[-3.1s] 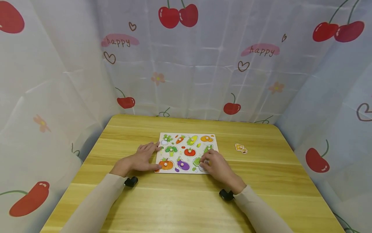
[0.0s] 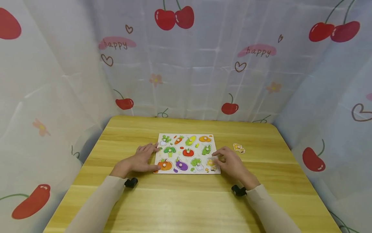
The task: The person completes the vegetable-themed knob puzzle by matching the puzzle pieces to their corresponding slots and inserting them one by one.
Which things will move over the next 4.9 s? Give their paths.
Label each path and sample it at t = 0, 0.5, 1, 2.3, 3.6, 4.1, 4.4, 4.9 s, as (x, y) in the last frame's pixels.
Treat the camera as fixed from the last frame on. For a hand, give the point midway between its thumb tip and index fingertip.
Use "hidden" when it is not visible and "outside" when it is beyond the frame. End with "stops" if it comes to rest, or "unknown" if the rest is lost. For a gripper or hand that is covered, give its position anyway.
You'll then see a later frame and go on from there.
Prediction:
yellow-orange mushroom puzzle piece: (239, 148) (239, 148) (239, 148) (238, 148) (237, 149) (233, 150) (230, 151) (225, 153)
right hand: (214, 158) (231, 150) (239, 146) (239, 148) (239, 149) (235, 150) (232, 151) (226, 153)

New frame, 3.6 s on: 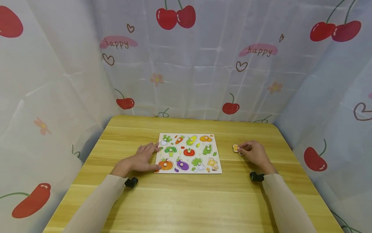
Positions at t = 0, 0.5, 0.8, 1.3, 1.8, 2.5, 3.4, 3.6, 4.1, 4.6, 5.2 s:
yellow-orange mushroom puzzle piece: (238, 149) (234, 149) (231, 151) (226, 153) (222, 155) (217, 159) (214, 163) stops
right hand: (240, 149) (236, 150) (233, 151) (228, 153) (224, 155) (219, 160) (215, 163) stops

